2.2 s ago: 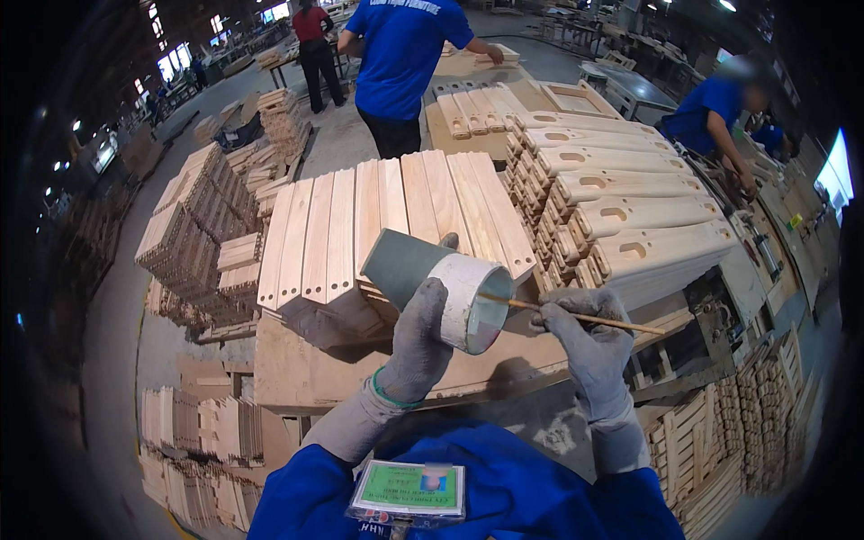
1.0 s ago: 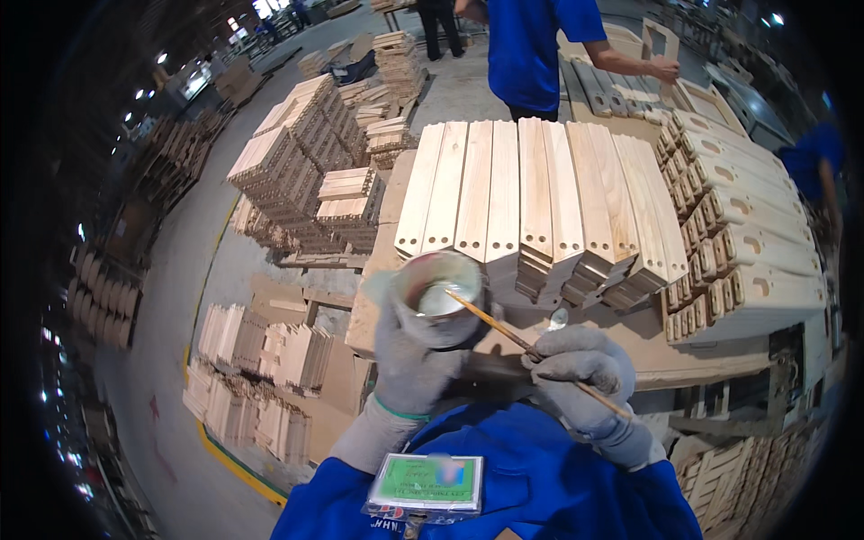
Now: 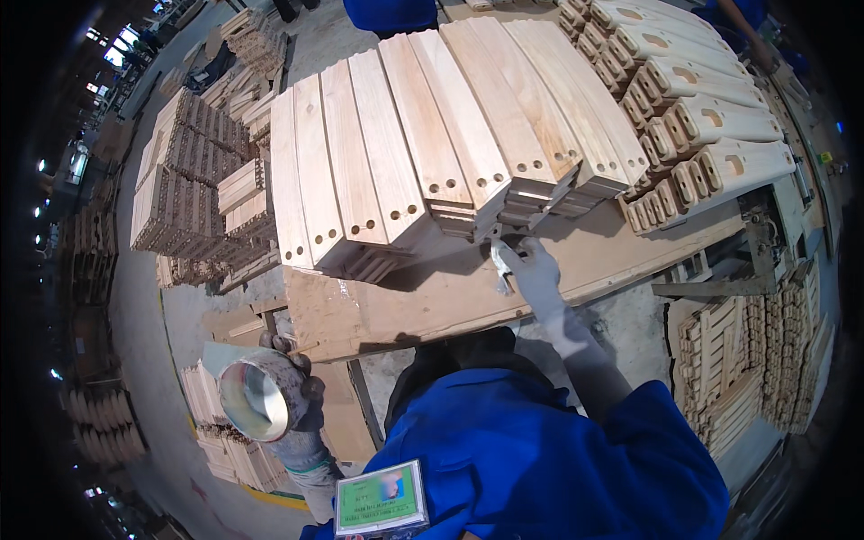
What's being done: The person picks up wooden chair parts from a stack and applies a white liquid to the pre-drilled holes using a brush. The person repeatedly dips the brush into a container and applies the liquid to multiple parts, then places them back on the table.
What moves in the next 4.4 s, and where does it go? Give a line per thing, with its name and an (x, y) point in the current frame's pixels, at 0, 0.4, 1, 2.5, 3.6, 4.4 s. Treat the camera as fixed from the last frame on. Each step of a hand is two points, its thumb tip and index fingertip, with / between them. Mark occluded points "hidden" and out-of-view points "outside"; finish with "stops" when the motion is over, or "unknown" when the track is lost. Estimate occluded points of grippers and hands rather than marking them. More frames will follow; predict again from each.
white glue cup: (262, 396) (215, 344) (215, 324) (223, 312) (227, 309) (227, 307)
grey-green flat sheet: (223, 358) (187, 309) (182, 296) (191, 286) (197, 285) (197, 280)
thin wooden brush: (290, 316) (256, 304) (245, 290) (250, 279) (260, 277) (261, 275)
small white rag: (501, 263) (488, 281) (359, 279) (373, 244) (463, 219) (512, 194)
left hand: (262, 380)/(258, 340) (255, 336)/(218, 296) (239, 320)/(211, 285) (231, 305)/(215, 279) (251, 302)/(219, 280) (253, 299)/(220, 274)
right hand: (506, 253)/(513, 255) (497, 283)/(491, 267) (355, 280)/(363, 260) (363, 243)/(374, 234) (447, 215)/(459, 209) (496, 188)/(504, 187)

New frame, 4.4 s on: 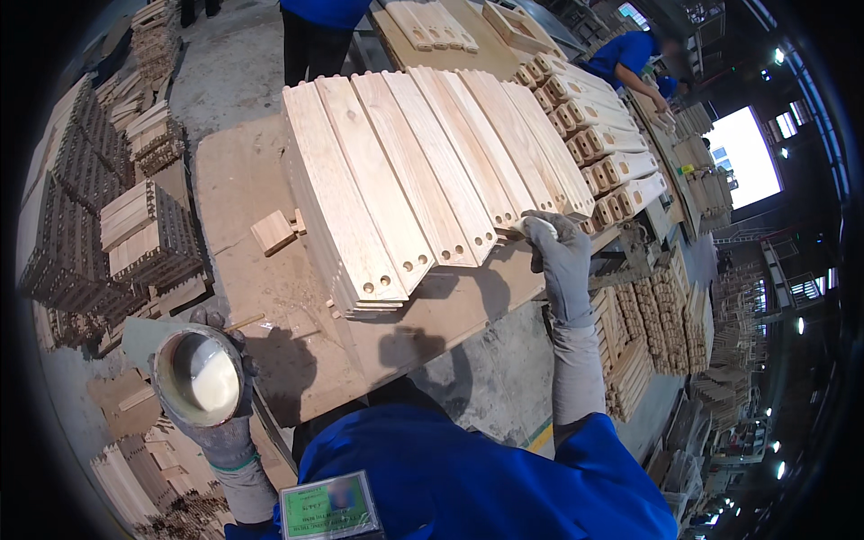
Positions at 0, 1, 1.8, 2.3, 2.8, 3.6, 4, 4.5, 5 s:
white glue cup: (200, 375) (202, 365) (205, 366) (207, 365) (208, 360) (224, 356) (214, 370) (236, 394) (249, 427)
grey-green flat sheet: (143, 339) (144, 326) (148, 326) (150, 322) (152, 317) (158, 319) (148, 339) (156, 374) (168, 427)
thin wooden brush: (244, 323) (251, 314) (253, 315) (257, 312) (261, 307) (267, 296) (264, 302) (258, 324) (253, 347)
small white rag: (539, 225) (557, 219) (589, 204) (583, 202) (598, 212) (606, 208) (520, 273) (488, 262) (488, 262)
pair of drilled wooden slats: (551, 148) (551, 148) (551, 148) (551, 148) (551, 148) (551, 148) (551, 148) (544, 140) (538, 127)
left hand: (232, 358)/(182, 325) (245, 354)/(187, 316) (247, 353)/(195, 317) (248, 351)/(197, 315) (254, 348)/(202, 310) (261, 338)/(214, 305) (253, 349)/(196, 318) (272, 369)/(211, 333) (276, 405)/(211, 363)
right hand: (532, 221)/(527, 220) (555, 213)/(549, 210) (580, 201)/(573, 201) (579, 200)/(573, 200) (590, 207)/(585, 206) (598, 203)/(592, 204) (528, 262)/(527, 259) (554, 208)/(566, 210) (527, 217)/(543, 212)

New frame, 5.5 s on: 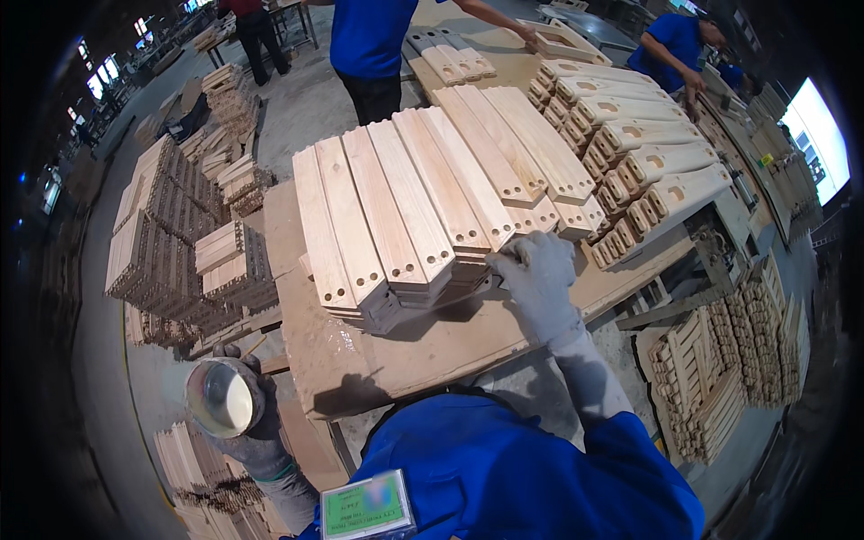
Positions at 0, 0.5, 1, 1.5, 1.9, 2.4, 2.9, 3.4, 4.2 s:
white glue cup: (224, 397) (217, 409) (206, 411) (206, 402) (357, 401) (336, 351) (288, 353) (253, 339) (275, 312)
grey-green flat sheet: (175, 379) (170, 396) (161, 395) (160, 379) (298, 329) (251, 330) (220, 372) (198, 365) (224, 315)
thin wooden brush: (252, 348) (242, 359) (230, 366) (236, 360) (428, 364) (467, 364) (407, 354) (367, 407) (364, 252)
pair of drilled wooden slats: (455, 175) (450, 151) stops
pair of drilled wooden slats: (397, 198) (401, 200) (395, 170) stops
pair of drilled wooden slats: (335, 221) (335, 221) (335, 221) (321, 203) stops
left hand: (260, 386)/(211, 361) (197, 412)/(204, 367) (213, 401)/(195, 367) (197, 397)/(202, 356) (281, 353)/(333, 340) (267, 348)/(304, 292) (226, 367)/(255, 290) (199, 356)/(220, 286) (235, 314)/(257, 281)
right hand: (492, 263)/(510, 259) (447, 290)/(467, 284) (393, 305)/(412, 296) (363, 281)/(375, 275) (401, 334)/(371, 310) (434, 365)/(440, 347) (373, 359)/(376, 349) (373, 431)/(379, 428) (343, 252)/(366, 252)

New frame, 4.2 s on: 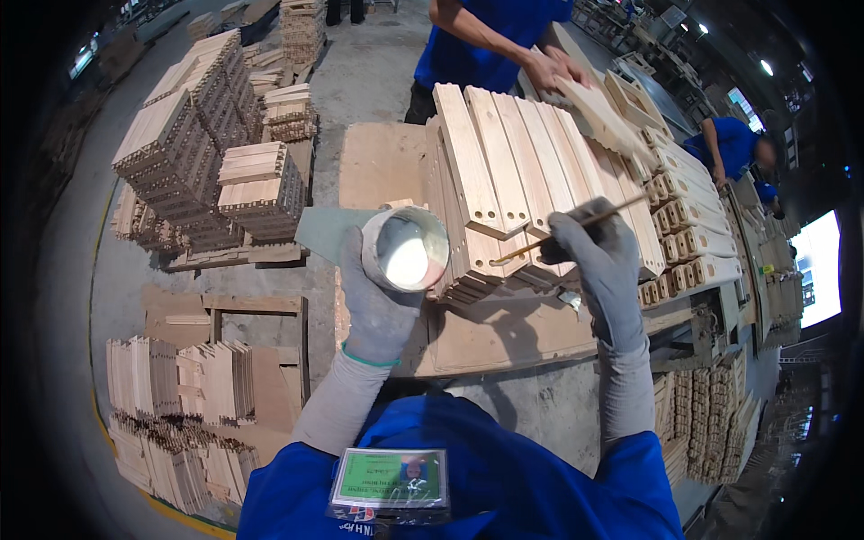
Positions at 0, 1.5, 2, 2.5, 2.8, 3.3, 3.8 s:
white glue cup: (405, 250) (423, 254) (419, 271) (421, 264) stops
grey-green flat sheet: (328, 232) (350, 229) (320, 244) (334, 257) (337, 236) (345, 234) (344, 235)
thin wooden brush: (570, 228) (534, 226) (539, 328) (558, 254) (578, 216) (569, 220) (557, 222)
left hand: (349, 236)/(391, 209) (365, 232)/(411, 213) (340, 249)/(402, 209) (364, 258)/(404, 222) (357, 237)/(396, 214) (366, 237)/(407, 214) (364, 239)/(405, 219)
right hand: (558, 221)/(559, 228) (508, 232)/(517, 237) (520, 346)/(523, 332) (586, 240)/(584, 241) (560, 211)/(567, 217) (549, 223)/(556, 229) (538, 225)/(547, 230)

